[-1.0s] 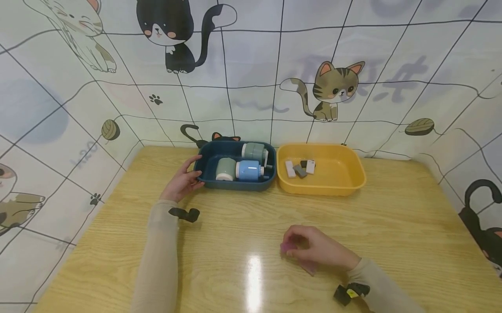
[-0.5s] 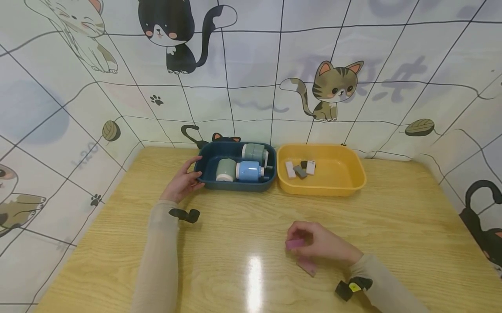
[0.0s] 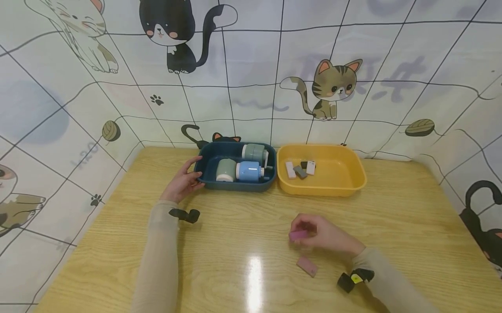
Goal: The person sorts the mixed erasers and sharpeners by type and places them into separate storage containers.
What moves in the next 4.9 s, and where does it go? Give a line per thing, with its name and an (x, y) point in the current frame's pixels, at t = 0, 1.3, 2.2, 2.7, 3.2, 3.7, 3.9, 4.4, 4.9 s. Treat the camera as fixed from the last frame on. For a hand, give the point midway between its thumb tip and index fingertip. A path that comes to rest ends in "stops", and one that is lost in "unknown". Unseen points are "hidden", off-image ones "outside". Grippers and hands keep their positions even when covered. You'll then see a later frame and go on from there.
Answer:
magenta eraser: (298, 235) (322, 203) (328, 198) (331, 190) (333, 175) (329, 168) (323, 168) (321, 171) (323, 175)
right hand: (296, 237) (320, 205) (325, 198) (327, 192) (330, 177) (326, 170) (322, 169) (320, 173) (323, 176)

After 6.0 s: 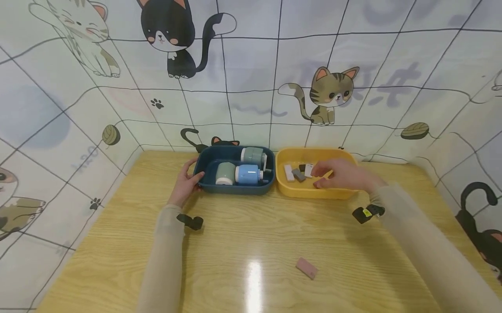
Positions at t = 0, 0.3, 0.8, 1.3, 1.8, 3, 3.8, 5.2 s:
light pink eraser: (307, 268) (307, 268) (307, 268) (307, 268) (307, 268) (306, 266) (307, 258) (313, 219)
right hand: (317, 182) (318, 189) (318, 203) (315, 225) (312, 243) (307, 269) (308, 260) (317, 221)

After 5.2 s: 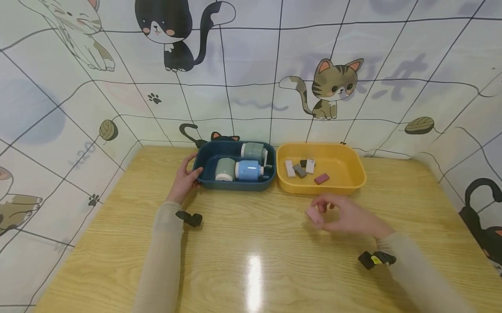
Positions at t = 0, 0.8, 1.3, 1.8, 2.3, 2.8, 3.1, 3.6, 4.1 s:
light pink eraser: (315, 217) (316, 191) (312, 171) (311, 160) (322, 157) (324, 158) (324, 157) (322, 158) (317, 164)
right hand: (319, 218) (319, 192) (314, 172) (312, 161) (324, 158) (326, 159) (326, 157) (323, 158) (319, 163)

